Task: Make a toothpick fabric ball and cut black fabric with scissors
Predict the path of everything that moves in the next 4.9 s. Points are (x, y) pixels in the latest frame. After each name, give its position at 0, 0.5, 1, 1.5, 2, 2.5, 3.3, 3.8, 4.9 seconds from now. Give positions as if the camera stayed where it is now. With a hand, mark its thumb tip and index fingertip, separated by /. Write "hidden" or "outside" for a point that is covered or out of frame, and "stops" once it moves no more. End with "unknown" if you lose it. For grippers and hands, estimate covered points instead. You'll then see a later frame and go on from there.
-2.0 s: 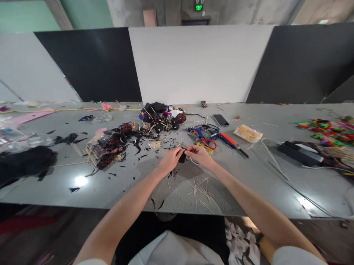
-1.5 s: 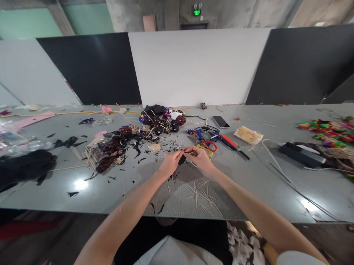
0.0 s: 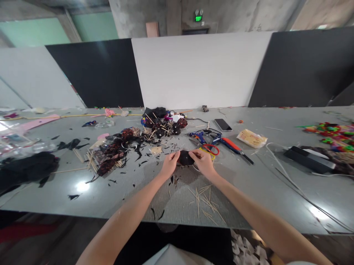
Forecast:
small black fabric-wrapped piece: (185, 158) (185, 156) (186, 155) (183, 154) (185, 157) (182, 156) (175, 152) stops
red and yellow handled scissors: (208, 149) (208, 149) (208, 149) (208, 149) (208, 149) (208, 149) (204, 151) (200, 149) (191, 163)
left hand: (180, 151)/(181, 161) (184, 155)/(184, 159) (182, 152)/(184, 158) (182, 153)/(183, 155) (185, 155)/(186, 156) (185, 155)/(185, 154) (180, 150)/(179, 151) stops
right hand: (190, 153)/(189, 155) (190, 153)/(190, 154) (191, 152)/(190, 153) (189, 154)/(190, 156) (189, 154)/(189, 157) (187, 156)/(189, 160) (206, 151)/(210, 151) (198, 152)/(199, 149) (185, 163)/(191, 163)

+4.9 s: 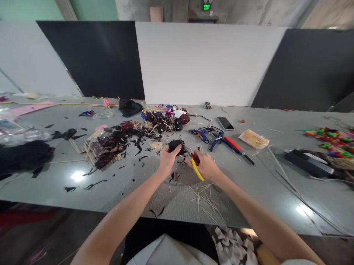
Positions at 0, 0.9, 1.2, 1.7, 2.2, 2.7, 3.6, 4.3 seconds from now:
small black fabric-wrapped piece: (176, 147) (177, 148) (176, 147) (176, 147) (178, 149) (186, 155) (186, 151) (184, 150)
red and yellow handled scissors: (194, 161) (194, 162) (195, 161) (196, 159) (200, 154) (199, 152) (200, 153) (203, 150)
left hand: (182, 146)/(181, 146) (181, 146)/(180, 146) (182, 146)/(181, 145) (182, 146)/(180, 147) (183, 147)/(182, 147) (192, 156)/(191, 155) (179, 144)/(183, 149) (188, 153)/(187, 150)
right hand: (187, 161)/(194, 161) (188, 160)/(195, 162) (189, 159)/(195, 161) (191, 159)/(197, 161) (193, 154)/(201, 158) (191, 156)/(195, 157) (191, 155)/(197, 158) (194, 150)/(199, 156)

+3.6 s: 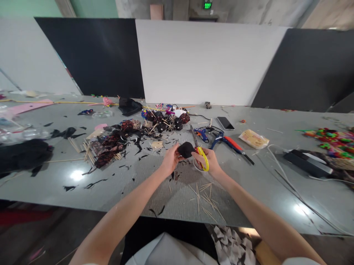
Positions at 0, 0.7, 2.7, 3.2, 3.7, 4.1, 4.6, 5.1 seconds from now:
large black fabric scrap: (130, 107) (130, 107) hidden hidden hidden (247, 126) stops
left hand: (180, 143)/(184, 148) (189, 152)/(187, 149) unknown

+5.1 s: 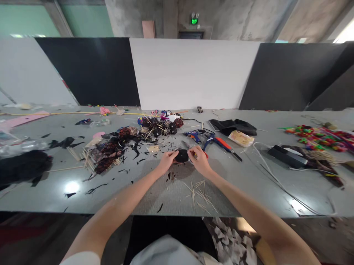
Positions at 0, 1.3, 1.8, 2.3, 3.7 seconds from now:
small black fabric-wrapped piece: (181, 155) (179, 156) (182, 164) (178, 159) (186, 169)
red and yellow handled scissors: (197, 152) (194, 152) (199, 149) (205, 145) (207, 145)
left hand: (180, 152)/(181, 157) (176, 150)/(170, 158) (182, 159)/(177, 167) (178, 156)/(173, 163) (186, 165)/(186, 170)
right hand: (189, 152)/(188, 155) (190, 159)/(193, 148) (199, 154)/(200, 147) (209, 150)/(207, 143) (215, 141)/(214, 139)

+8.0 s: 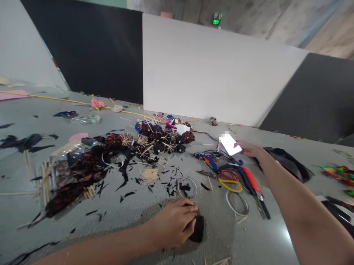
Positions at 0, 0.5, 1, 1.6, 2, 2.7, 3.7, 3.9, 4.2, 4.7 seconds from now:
smartphone: (230, 144) (232, 134) (227, 125) (209, 133) (205, 136) (203, 137) (198, 137) (198, 139) (198, 138) (200, 138)
right hand: (230, 147)/(230, 144) (231, 135)/(230, 133) (234, 123)/(223, 120) (216, 129)/(200, 127) (211, 131)/(196, 130) (210, 131)/(194, 129) (203, 137)/(189, 134) (205, 136)/(190, 134) (207, 135)/(190, 134) (207, 134)/(192, 135)

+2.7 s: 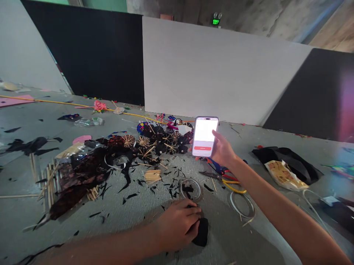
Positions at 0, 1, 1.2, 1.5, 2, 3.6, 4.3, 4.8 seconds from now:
smartphone: (205, 137) (200, 138) (200, 139) (200, 138) (202, 138) hidden (249, 153) (249, 153)
left hand: (200, 225)/(205, 219) (200, 224)/(204, 222) (200, 224)/(205, 222) (200, 224)/(205, 222) (200, 225)/(206, 219) (199, 225)/(204, 220) (197, 213)/(199, 213) (196, 217)/(199, 213)
right hand: (212, 131)/(196, 130) (205, 137)/(191, 134) (207, 136)/(191, 134) (209, 135)/(192, 135) (209, 134)/(194, 135) unknown

